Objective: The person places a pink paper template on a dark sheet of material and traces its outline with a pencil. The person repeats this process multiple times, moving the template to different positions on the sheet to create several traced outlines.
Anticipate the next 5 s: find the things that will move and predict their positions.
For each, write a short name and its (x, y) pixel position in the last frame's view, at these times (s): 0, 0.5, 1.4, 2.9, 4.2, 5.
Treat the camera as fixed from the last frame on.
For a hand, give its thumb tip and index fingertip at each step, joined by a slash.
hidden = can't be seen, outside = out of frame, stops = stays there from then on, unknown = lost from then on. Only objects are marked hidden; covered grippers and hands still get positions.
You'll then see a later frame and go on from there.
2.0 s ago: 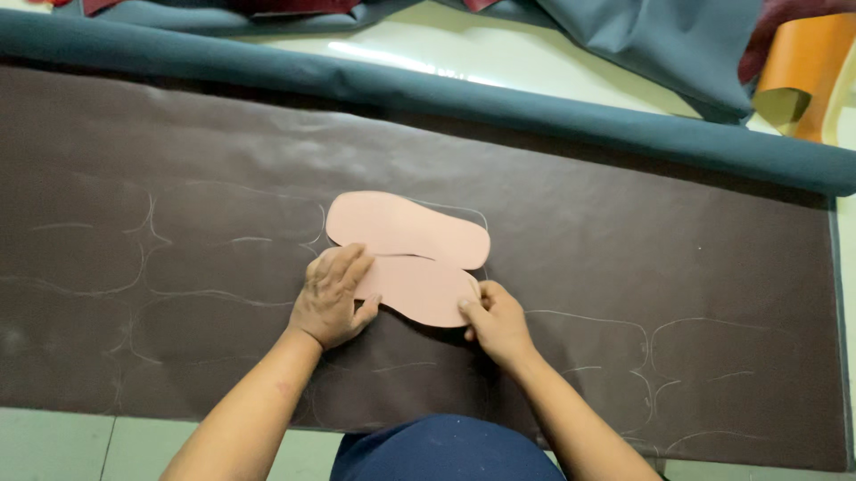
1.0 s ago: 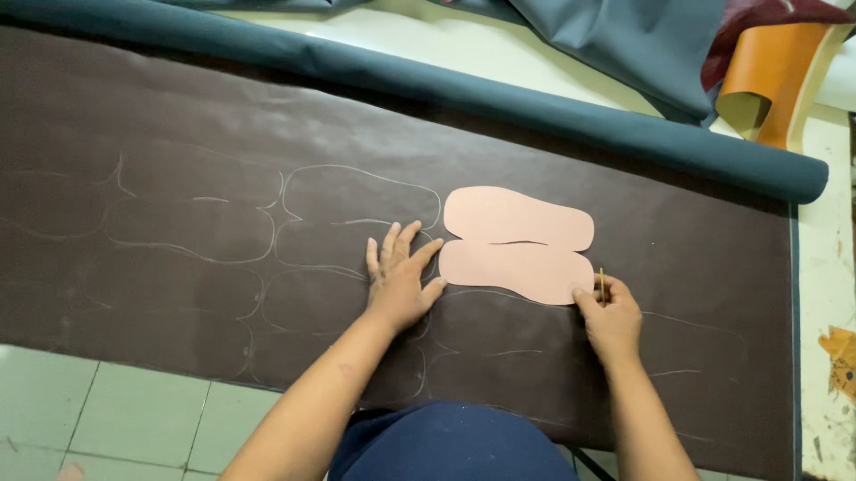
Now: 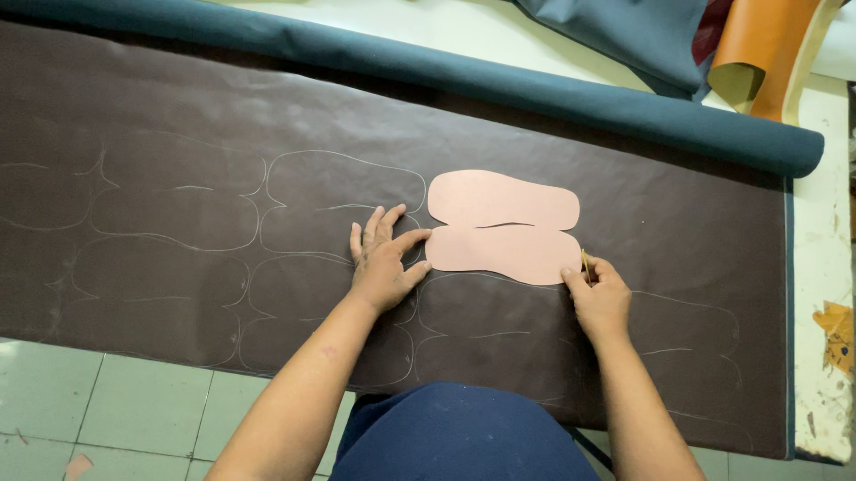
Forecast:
pink paper double-sole template: (504, 226) (504, 227) (502, 227) (521, 212) (509, 227) (513, 229)
thin yellow pencil: (586, 266) (585, 266) (581, 261) (459, 218) hidden hidden
left hand: (429, 269)/(429, 237) (429, 269)/(429, 237) (429, 269)/(428, 239) (485, 292)/(489, 275) (485, 288)/(500, 257) (492, 228)/(491, 243)
right hand: (567, 270)/(578, 260) (564, 269)/(578, 259) (563, 271)/(576, 261) (450, 213)/(456, 215) (574, 227)/(574, 224) (480, 275)/(477, 266)

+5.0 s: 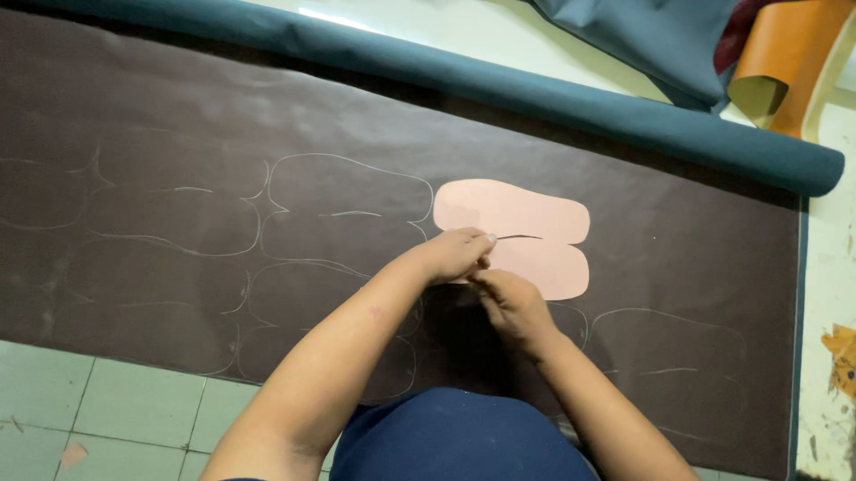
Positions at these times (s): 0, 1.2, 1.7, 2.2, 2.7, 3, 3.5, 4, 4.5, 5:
pink paper double-sole template: (514, 239) (508, 230) (510, 228) (507, 238) (653, 266) (666, 265) (666, 261) (668, 263) (664, 261) (655, 257)
thin yellow pencil: hidden (507, 237) (511, 235) (602, 277) (751, 308) (751, 309) (752, 307) (751, 310) (747, 299) (693, 273)
left hand: (492, 238)/(490, 252) (471, 279)/(485, 265) (471, 281)/(484, 265) (477, 288)/(487, 263) (490, 278)/(487, 243) (590, 305)/(587, 265) (598, 303)/(595, 268) (600, 304)/(598, 271) (627, 315)/(632, 294) (616, 336)/(617, 321)
right hand: (478, 288)/(475, 279) (512, 234)/(507, 236) (515, 239)/(512, 238) (581, 275)/(585, 269) (717, 311)/(743, 306) (721, 305)/(739, 304) (724, 305)/(735, 296) (724, 306)/(736, 298) (729, 293)/(736, 291) (618, 282)/(616, 283)

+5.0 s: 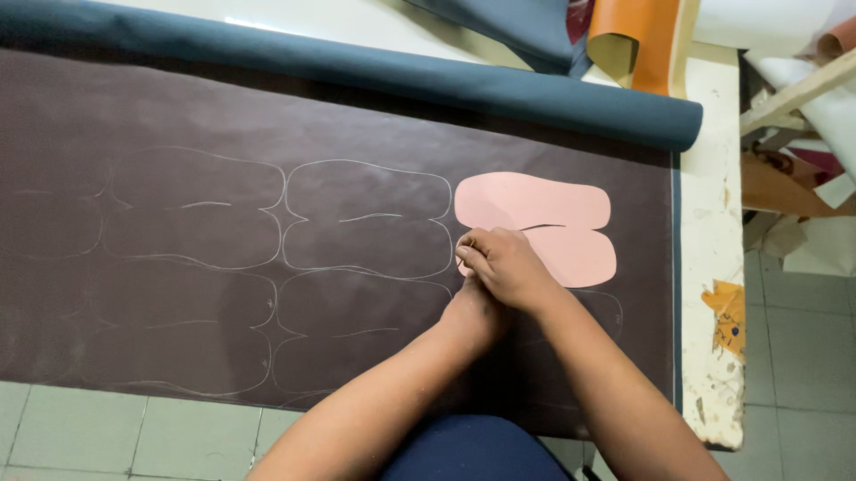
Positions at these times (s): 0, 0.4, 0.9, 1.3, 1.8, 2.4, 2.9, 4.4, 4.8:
thin yellow pencil: (553, 237) (497, 217) (482, 168) (597, 179) (616, 230) (619, 291) hidden hidden hidden
left hand: (501, 312)/(506, 297) (507, 295)/(509, 272) (504, 291)/(511, 264) (505, 292)/(512, 263) (503, 296)/(515, 264) (520, 272)/(514, 274) (522, 238)/(506, 265) (488, 296)/(507, 256) (475, 313)/(491, 270)
right hand: (459, 250)/(463, 252) (487, 217)/(492, 219) (475, 168)/(479, 168) (599, 172)/(598, 177) (618, 222)/(614, 226) (609, 285)/(611, 285) (485, 276)/(482, 271) (583, 227)/(574, 234) (600, 264)/(603, 261)

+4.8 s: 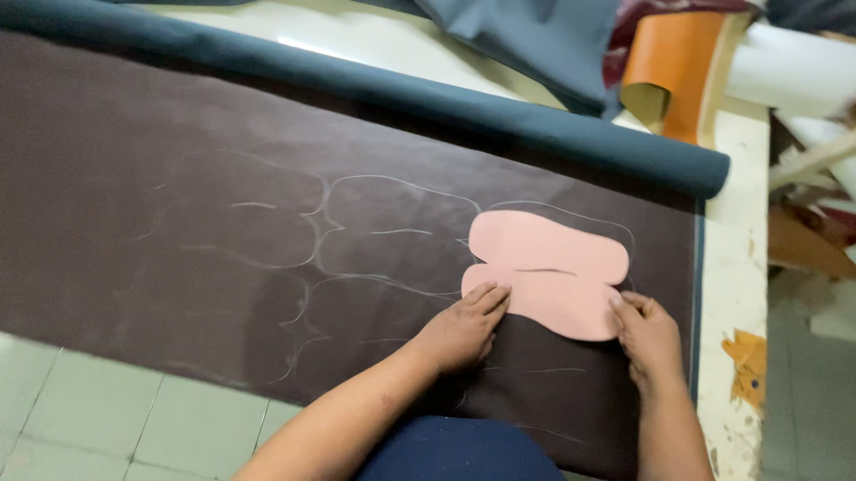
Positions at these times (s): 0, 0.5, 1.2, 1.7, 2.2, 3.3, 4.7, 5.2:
pink paper double-sole template: (546, 273) (382, 332) (291, 334) (315, 317) stops
thin yellow pencil: hidden hidden (534, 354) (531, 242) (518, 240) (513, 288) (505, 269) (506, 229)
left hand: (488, 336)/(507, 296) (303, 347)/(285, 320) (227, 399)/(243, 385) (250, 373)/(263, 357) (249, 377)/(258, 365) stops
right hand: (614, 301)/(618, 299) (450, 364)/(443, 358) (515, 342)/(518, 335) (506, 238)/(511, 235) (495, 234)/(498, 234) (492, 284)/(492, 281) (485, 266)/(486, 266) (486, 222)/(489, 222)

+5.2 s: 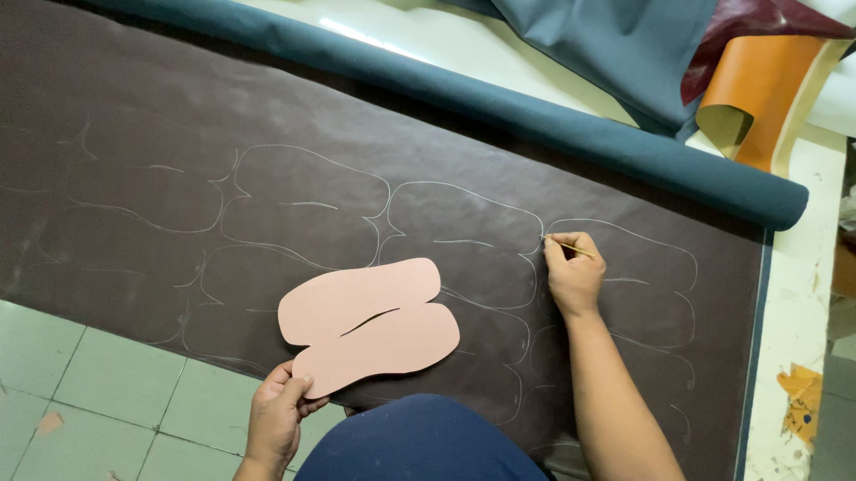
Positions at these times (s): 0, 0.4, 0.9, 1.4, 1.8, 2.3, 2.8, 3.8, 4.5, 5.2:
pink paper double-sole template: (369, 323) (370, 322) (270, 311) (141, 276) (146, 231) (123, 198) (129, 200) (118, 195) outside outside
thin yellow pencil: (570, 247) (579, 250) (427, 273) (407, 259) (404, 266) (415, 222) (415, 221) (263, 174) (242, 227) (130, 148)
left hand: (304, 374)/(313, 364) (307, 372)/(318, 361) (196, 362)/(211, 350) (59, 334)/(79, 323) (70, 279)/(86, 270) (48, 243)/(65, 235) (50, 243)/(70, 240) (42, 240)/(63, 232) outside outside
right hand: (550, 238)/(552, 238) (554, 239)/(556, 242) (404, 266)/(408, 262) (390, 247)/(397, 249) (388, 254)/(393, 257) (402, 209)/(406, 210) (406, 209)/(408, 210) (247, 168)/(251, 168) (229, 217)/(234, 217) (116, 146)/(122, 144)

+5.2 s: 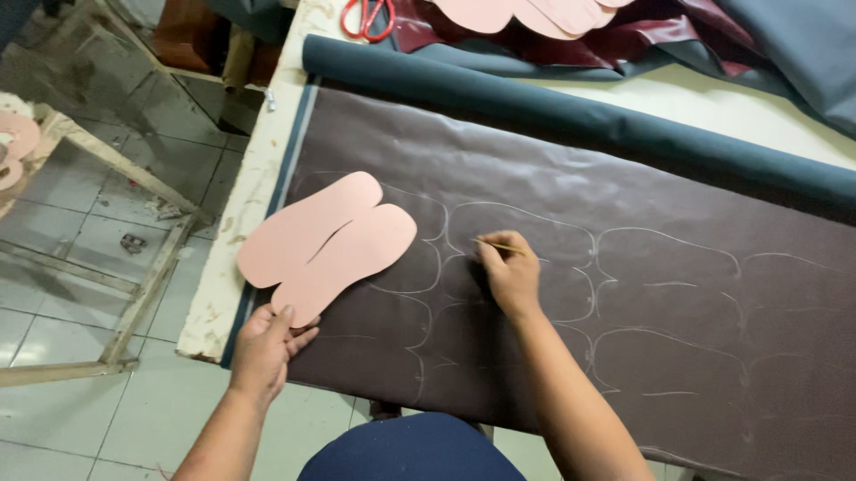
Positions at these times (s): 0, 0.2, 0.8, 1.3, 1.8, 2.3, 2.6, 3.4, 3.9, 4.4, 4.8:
pink paper double-sole template: (328, 246) (328, 245) (328, 245) (328, 245) (329, 246) (392, 261) (450, 267) (435, 273) (436, 282) (434, 287) (454, 274)
thin yellow pencil: (500, 246) (467, 230) (474, 234) (466, 279) (495, 296) (709, 469) (711, 470) (695, 471) (681, 470) (669, 465) (674, 463)
dark brown sheet with teal rolled end: (588, 274) (588, 274) (588, 274) (588, 274) (588, 274) (588, 274) (584, 286) (596, 292) (602, 299) (601, 302) (617, 303)
left hand: (287, 307)/(297, 303) (289, 306)/(299, 303) (291, 306)/(302, 305) (290, 307)/(301, 305) (292, 312)/(300, 308) (353, 323)/(341, 309) (417, 335)/(410, 326) (398, 331)/(393, 332) (396, 341)/(394, 344) (394, 346)/(392, 344) (403, 320)/(399, 327)
right hand: (485, 245)/(486, 242) (450, 229)/(452, 225) (455, 231)/(457, 231) (447, 274)/(449, 272) (481, 287)/(475, 289) (705, 445)/(705, 455) (707, 445)/(679, 456) (674, 454)/(665, 469) (666, 453)/(656, 472) (649, 447)/(642, 463) (656, 446)/(649, 456)

